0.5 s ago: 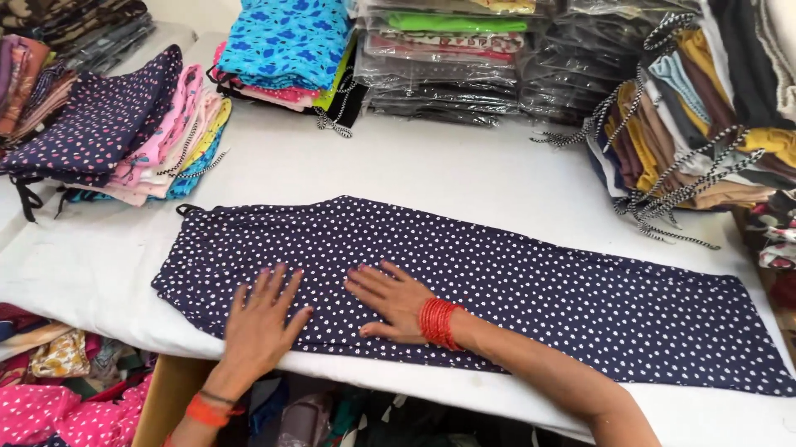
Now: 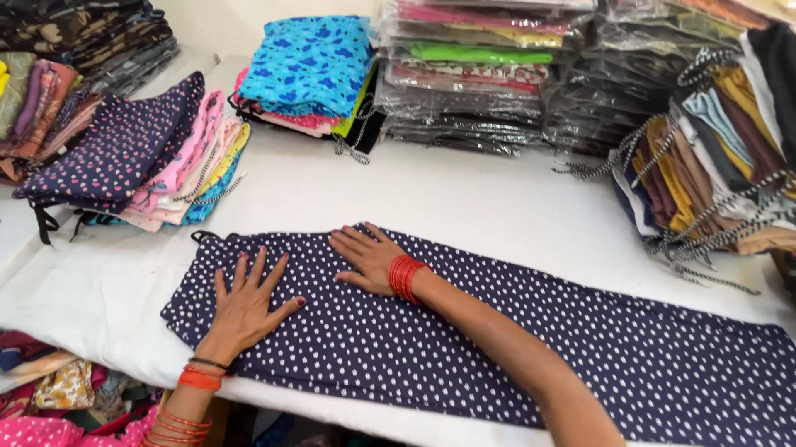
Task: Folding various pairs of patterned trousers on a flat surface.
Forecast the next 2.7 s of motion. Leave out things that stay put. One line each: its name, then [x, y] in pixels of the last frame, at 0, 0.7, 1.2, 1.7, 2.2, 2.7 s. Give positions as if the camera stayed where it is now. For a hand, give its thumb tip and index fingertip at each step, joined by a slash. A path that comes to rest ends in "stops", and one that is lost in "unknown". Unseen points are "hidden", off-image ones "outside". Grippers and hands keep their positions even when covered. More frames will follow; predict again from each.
left hand: [300, 302]/[282, 254] [298, 300]/[282, 254] [296, 299]/[280, 253] [420, 363]/[425, 314] [254, 347]/[242, 303] [244, 339]/[228, 301]
right hand: [337, 277]/[330, 238] [361, 277]/[358, 241] [669, 289]/[686, 268] [479, 390]/[475, 336] [747, 356]/[779, 332] [771, 377]/outside

